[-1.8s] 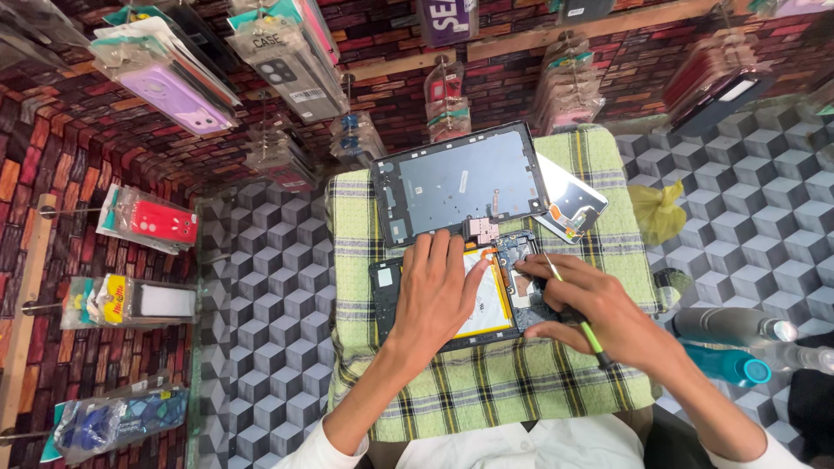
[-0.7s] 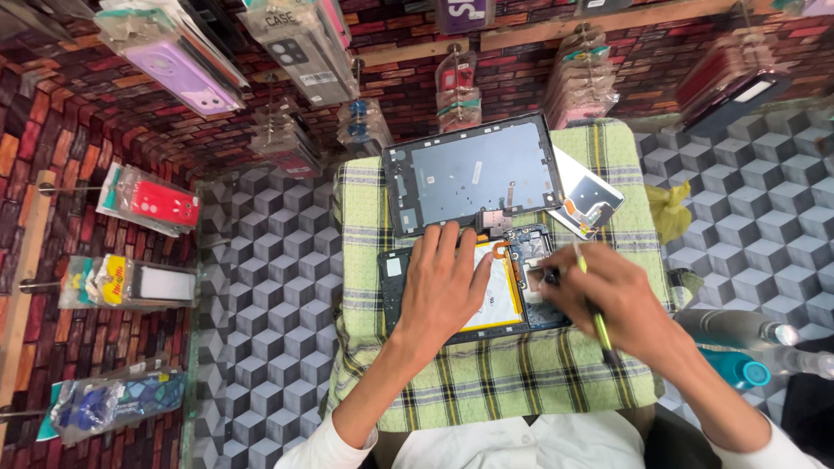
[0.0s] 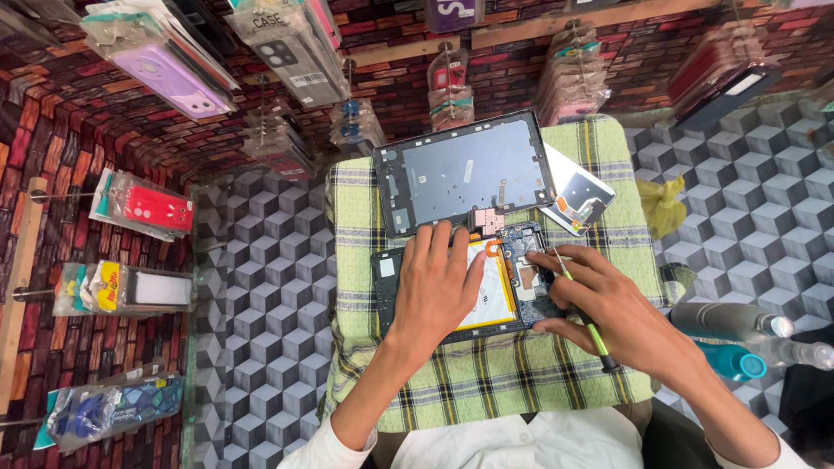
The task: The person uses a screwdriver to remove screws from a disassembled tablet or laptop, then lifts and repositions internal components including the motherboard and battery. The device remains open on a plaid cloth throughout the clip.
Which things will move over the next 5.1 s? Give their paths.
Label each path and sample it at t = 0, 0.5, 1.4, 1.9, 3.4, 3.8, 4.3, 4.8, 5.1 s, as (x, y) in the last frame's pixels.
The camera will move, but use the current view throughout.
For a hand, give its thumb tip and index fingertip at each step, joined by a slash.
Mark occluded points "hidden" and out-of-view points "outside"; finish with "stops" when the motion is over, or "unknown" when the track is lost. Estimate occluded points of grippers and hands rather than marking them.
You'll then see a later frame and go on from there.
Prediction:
green and black screwdriver: (588, 322) (586, 316) (585, 304) (585, 307) (580, 313) (561, 297) (549, 304) (565, 286) (604, 266)
left hand: (482, 256)/(462, 235) (482, 258)/(465, 237) (481, 259)/(463, 236) (482, 259)/(463, 235) (489, 239)/(506, 219) (492, 232)/(506, 210) (495, 227)/(502, 216) (495, 242)/(494, 236) (500, 256)/(493, 246)
right hand: (539, 330)/(568, 305) (536, 332)/(573, 304) (537, 324)/(574, 292) (536, 317)/(572, 295) (533, 315)/(560, 295) (519, 298)/(538, 279) (509, 287)/(533, 281) (516, 292)/(518, 256) (551, 257)/(579, 252)

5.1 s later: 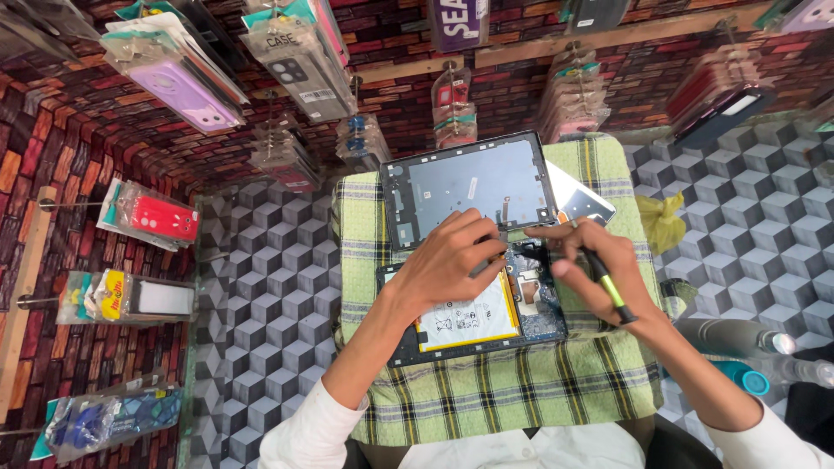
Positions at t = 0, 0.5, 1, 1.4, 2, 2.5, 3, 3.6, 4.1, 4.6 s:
green and black screwdriver: (603, 276) (566, 278) (561, 280) (560, 280) (563, 282) (562, 282) stops
left hand: (501, 266)/(495, 256) (504, 274)/(495, 259) (500, 263)/(500, 256) (501, 266)/(501, 256) (493, 264)/(489, 259) (491, 265)/(484, 258) (494, 267)/(489, 261) (494, 270)/(504, 257) (491, 257)/(508, 246) (499, 250)/(510, 225)
right hand: (552, 267)/(579, 262) (526, 263)/(558, 260) (534, 257)/(543, 253) (538, 261)/(548, 257) (539, 260)/(545, 254) (542, 262)/(545, 256) (542, 262)/(547, 257) (542, 261)/(548, 258) (542, 274)/(534, 253) (551, 270)/(538, 252)

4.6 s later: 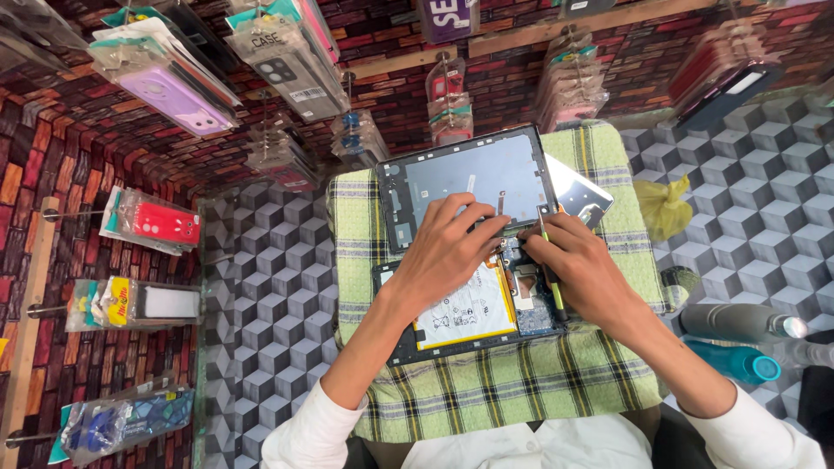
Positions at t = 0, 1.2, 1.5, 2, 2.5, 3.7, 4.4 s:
green and black screwdriver: (553, 279) (556, 306) (554, 310) (565, 333) (569, 333) (577, 306) (582, 307)
left hand: (494, 245)/(505, 219) (478, 242)/(507, 220) (473, 240)/(503, 221) (472, 243)/(502, 221) (492, 261)/(504, 247) (490, 264)/(494, 254) (488, 260)/(490, 253)
right hand: (548, 264)/(533, 246) (517, 285)/(533, 276) (517, 286)/(528, 275) (515, 329)/(544, 308) (520, 335)/(547, 306) (534, 291)/(559, 287) (531, 292)/(566, 287)

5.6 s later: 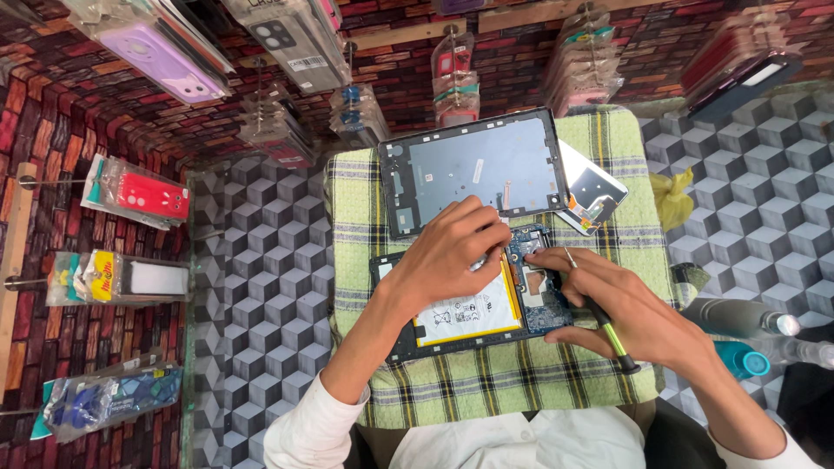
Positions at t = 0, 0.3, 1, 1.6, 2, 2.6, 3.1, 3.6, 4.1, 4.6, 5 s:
green and black screwdriver: (605, 323) (606, 315) (610, 318) (605, 318) (604, 319) (607, 315) (610, 296) (587, 294) (599, 265) (579, 279) (636, 272)
left hand: (495, 250)/(500, 243) (494, 249)/(499, 243) (492, 250)/(496, 241) (496, 246)/(503, 201) (497, 245)/(501, 207) (513, 274)/(518, 234) (517, 323)/(532, 298) (518, 324)/(526, 304) (522, 315)/(528, 302) stops
right hand: (550, 341)/(567, 293) (551, 337)/(551, 280) (551, 338)/(597, 301) (551, 337)/(589, 299) (555, 343)/(587, 308) (553, 320)/(583, 300) (564, 275)/(591, 274) (574, 280)/(575, 275) (560, 234)/(586, 238) (562, 262)/(556, 238) (596, 237)/(594, 224)

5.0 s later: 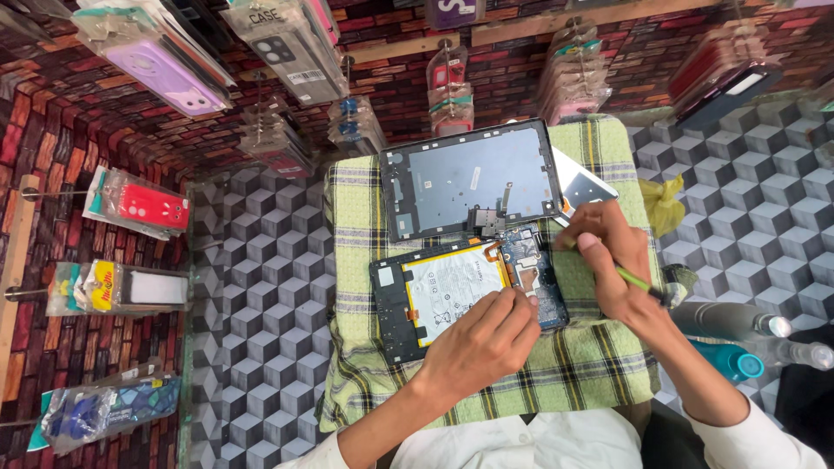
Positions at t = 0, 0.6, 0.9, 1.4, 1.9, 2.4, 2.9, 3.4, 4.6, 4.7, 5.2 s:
green and black screwdriver: (625, 275) (616, 254) (615, 253) (607, 257) (598, 239) (617, 245) (606, 247) stops
small metal shield bracket with thin arm: (487, 219) (487, 219) (487, 219) (487, 219) (487, 219) (487, 219) (487, 219) (487, 219) hidden hidden (521, 251)
left hand: (517, 319)/(522, 309) (510, 323)/(534, 298) (504, 324)/(531, 279) (506, 321)/(530, 279) (503, 322)/(530, 280) (504, 325)/(532, 279) (505, 322)/(531, 279) (516, 300)/(502, 241) (527, 271)/(549, 221) (529, 282)/(546, 229) (530, 270)/(528, 235)
right hand: (587, 242)/(585, 229) (566, 236)/(571, 242) (571, 229)/(575, 239) (566, 233)/(576, 242) (558, 225)/(575, 237) (572, 225)/(579, 240) (565, 227)/(579, 238) stops

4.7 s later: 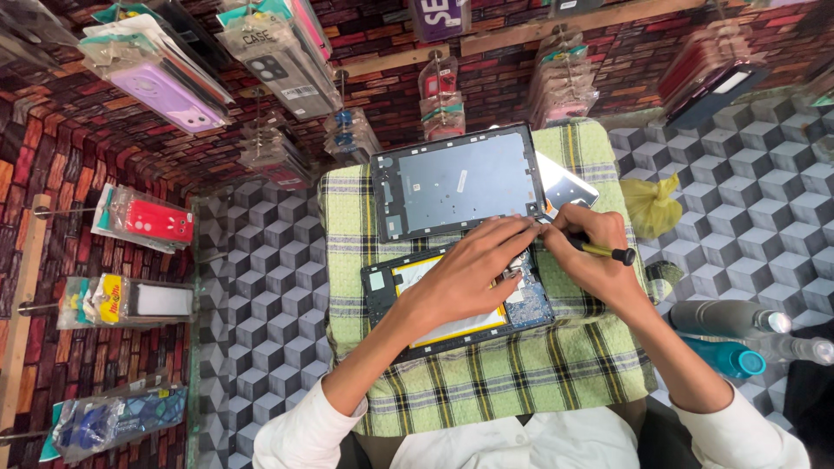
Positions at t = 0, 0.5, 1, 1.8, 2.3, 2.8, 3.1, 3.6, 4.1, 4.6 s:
green and black screwdriver: (589, 245) (590, 245) (590, 247) (595, 249) (608, 260) (610, 260) (609, 260) (608, 259) (609, 260) (602, 256)
left hand: (517, 279)/(532, 226) (516, 266)/(514, 232) (518, 271)/(516, 246) (502, 265)/(515, 245) (497, 268)/(516, 246) (514, 279)/(519, 256) (501, 282)/(518, 254) (505, 284)/(522, 261) (506, 286)/(521, 261) (506, 282)/(515, 248)
right hand: (548, 226)/(560, 235) (548, 228)/(560, 237) (548, 227)/(560, 236) (553, 227)/(560, 234) (560, 238)/(569, 246) (561, 238)/(571, 247) (562, 240)/(571, 248) (561, 240)/(570, 248) (561, 240)/(570, 248) (558, 234)/(565, 239)

